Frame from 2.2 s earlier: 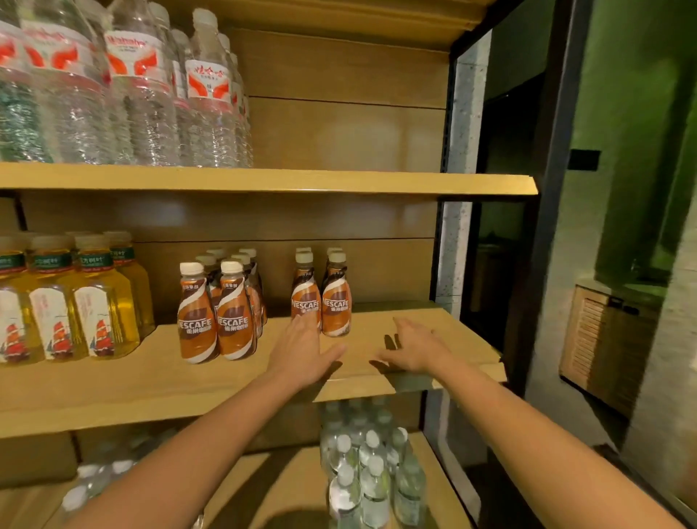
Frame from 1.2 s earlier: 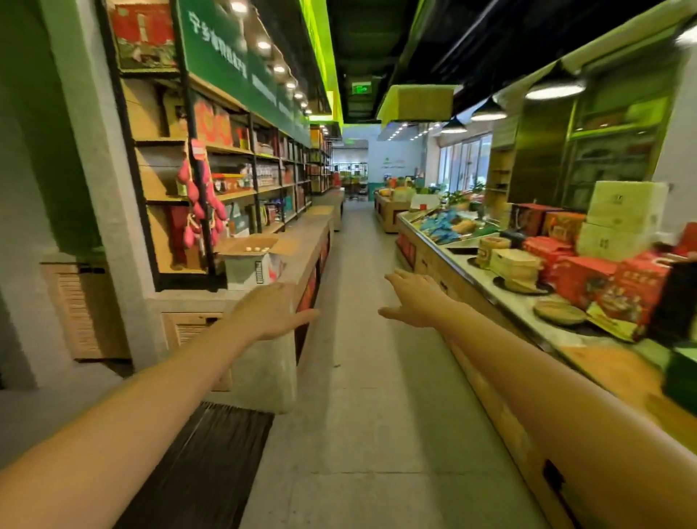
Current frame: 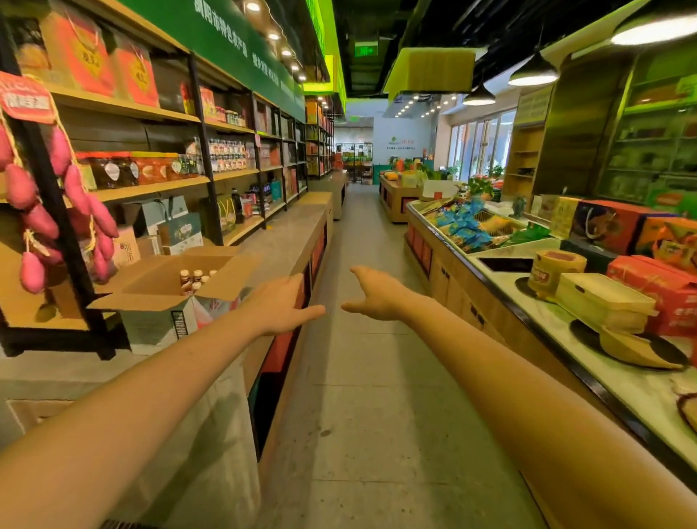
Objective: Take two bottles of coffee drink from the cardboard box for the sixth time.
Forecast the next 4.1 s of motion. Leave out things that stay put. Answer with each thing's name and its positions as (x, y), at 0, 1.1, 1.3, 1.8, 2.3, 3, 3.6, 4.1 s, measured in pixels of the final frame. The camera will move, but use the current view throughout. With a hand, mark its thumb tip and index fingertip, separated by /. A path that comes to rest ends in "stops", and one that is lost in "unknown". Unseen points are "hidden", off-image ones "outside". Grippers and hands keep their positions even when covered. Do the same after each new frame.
Nescafe coffee bottle: hidden hidden hidden (206, 282) (203, 292) (199, 298) (187, 277) (189, 239)
Nescafe coffee bottle: hidden hidden hidden (211, 277) (209, 293) (201, 293) (193, 280) (186, 233)
left hand: (324, 301)/(299, 278) (240, 239)/(222, 234) (225, 241)/(210, 235) (205, 273)/(185, 271) (207, 292)/(189, 295) (203, 299)/(195, 297) (186, 278)/(179, 278) (181, 232)/(169, 241)
right hand: (336, 301)/(347, 263) (247, 237)/(242, 225) (229, 243)/(223, 236) (209, 273)/(192, 268) (209, 290)/(193, 291) (200, 293)/(192, 295) (190, 279)/(181, 282) (176, 232)/(172, 231)

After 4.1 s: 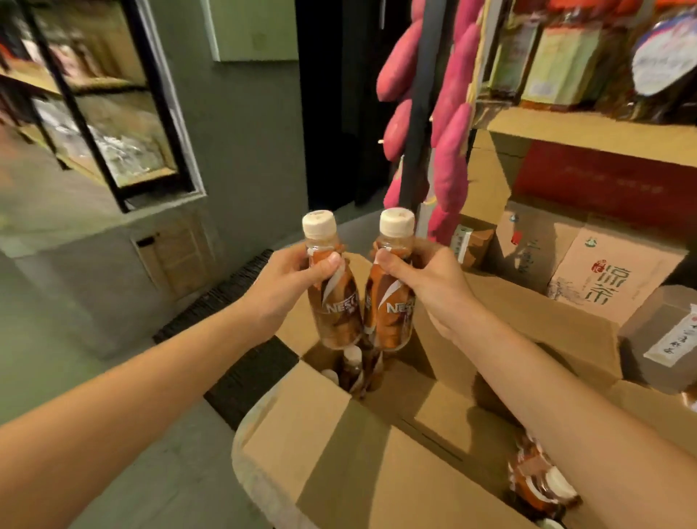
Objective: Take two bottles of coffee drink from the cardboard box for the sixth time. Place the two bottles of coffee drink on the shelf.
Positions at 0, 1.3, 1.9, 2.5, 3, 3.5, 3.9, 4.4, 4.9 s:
Nescafe coffee bottle: (331, 284) outside outside outside outside (8, 47) (30, 52) (37, 53) (54, 58)
Nescafe coffee bottle: (391, 282) outside outside outside outside (16, 50) (33, 52) (39, 52) (53, 56)
left hand: (345, 255)/(349, 254) outside outside outside outside (14, 36)/(23, 39) (37, 43)/(45, 45) (43, 58)/(54, 52) (61, 74)/(69, 79)
right hand: (373, 255)/(378, 247) outside outside outside outside (25, 39)/(33, 43) (43, 43)/(53, 46) (48, 57)/(62, 53) (62, 76)/(76, 81)

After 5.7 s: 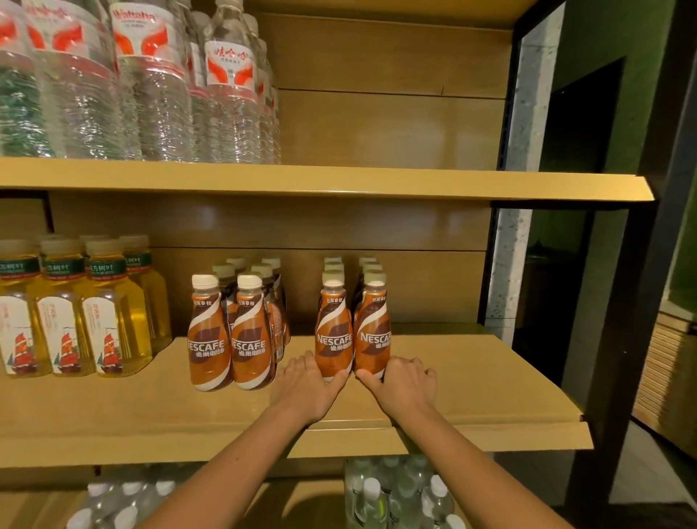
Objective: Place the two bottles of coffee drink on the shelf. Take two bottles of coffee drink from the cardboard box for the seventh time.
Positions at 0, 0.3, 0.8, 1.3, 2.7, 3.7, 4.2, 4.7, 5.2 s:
left hand: (348, 367)/(318, 355) (359, 395)/(324, 352) outside/(672, 488) unknown
right hand: (357, 366)/(390, 369) (378, 386)/(415, 356) outside unknown

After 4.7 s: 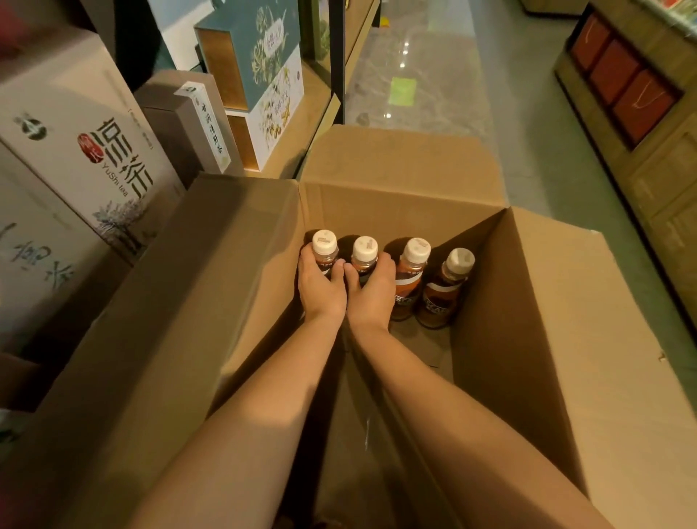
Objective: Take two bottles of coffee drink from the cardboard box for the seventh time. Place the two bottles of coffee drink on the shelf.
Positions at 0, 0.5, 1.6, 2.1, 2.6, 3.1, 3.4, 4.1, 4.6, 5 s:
Nescafe coffee bottle: (325, 260) (327, 274) hidden hidden hidden hidden hidden hidden hidden hidden

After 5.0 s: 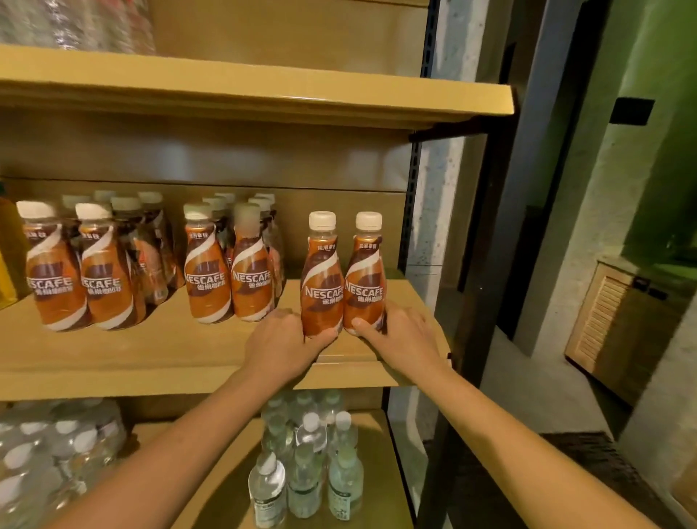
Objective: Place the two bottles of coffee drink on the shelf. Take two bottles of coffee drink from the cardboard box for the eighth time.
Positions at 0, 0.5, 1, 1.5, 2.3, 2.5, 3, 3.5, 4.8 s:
Nescafe coffee bottle: (322, 277) (334, 256) (332, 251) (334, 250) hidden hidden hidden hidden hidden
Nescafe coffee bottle: (365, 275) (369, 255) (365, 250) stops
left hand: (338, 327)/(304, 341) (343, 293)/(315, 302) (341, 284)/(310, 283) (415, 355)/(382, 291) unknown
right hand: (351, 319)/(365, 316) (358, 288)/(385, 287) (356, 282)/(387, 271) (381, 343)/(382, 301) unknown

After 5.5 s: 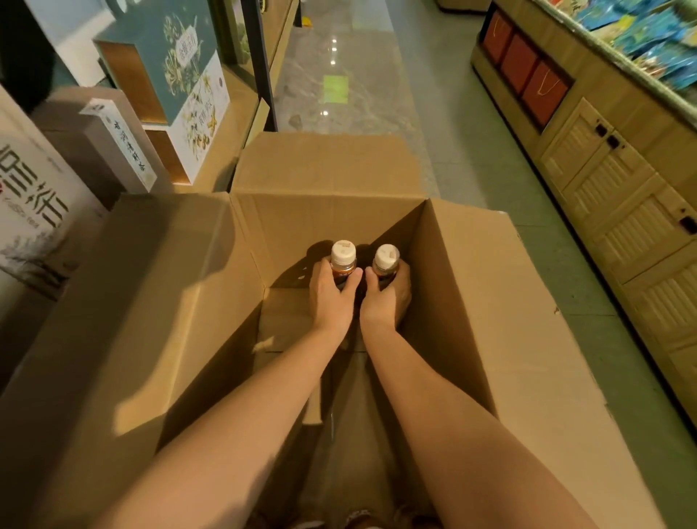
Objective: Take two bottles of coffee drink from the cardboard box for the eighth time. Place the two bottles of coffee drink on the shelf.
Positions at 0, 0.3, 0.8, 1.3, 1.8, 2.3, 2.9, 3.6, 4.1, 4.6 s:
Nescafe coffee bottle: (343, 272) (318, 248) (302, 246) hidden hidden hidden hidden hidden hidden hidden
Nescafe coffee bottle: (383, 275) (384, 251) (489, 185) hidden hidden hidden hidden hidden hidden hidden
left hand: (356, 269)/(337, 256) (341, 245)/(311, 228) (361, 160)/(265, 128) unknown
right hand: (369, 269)/(390, 257) (363, 247)/(378, 232) (473, 95)/(469, 48) unknown

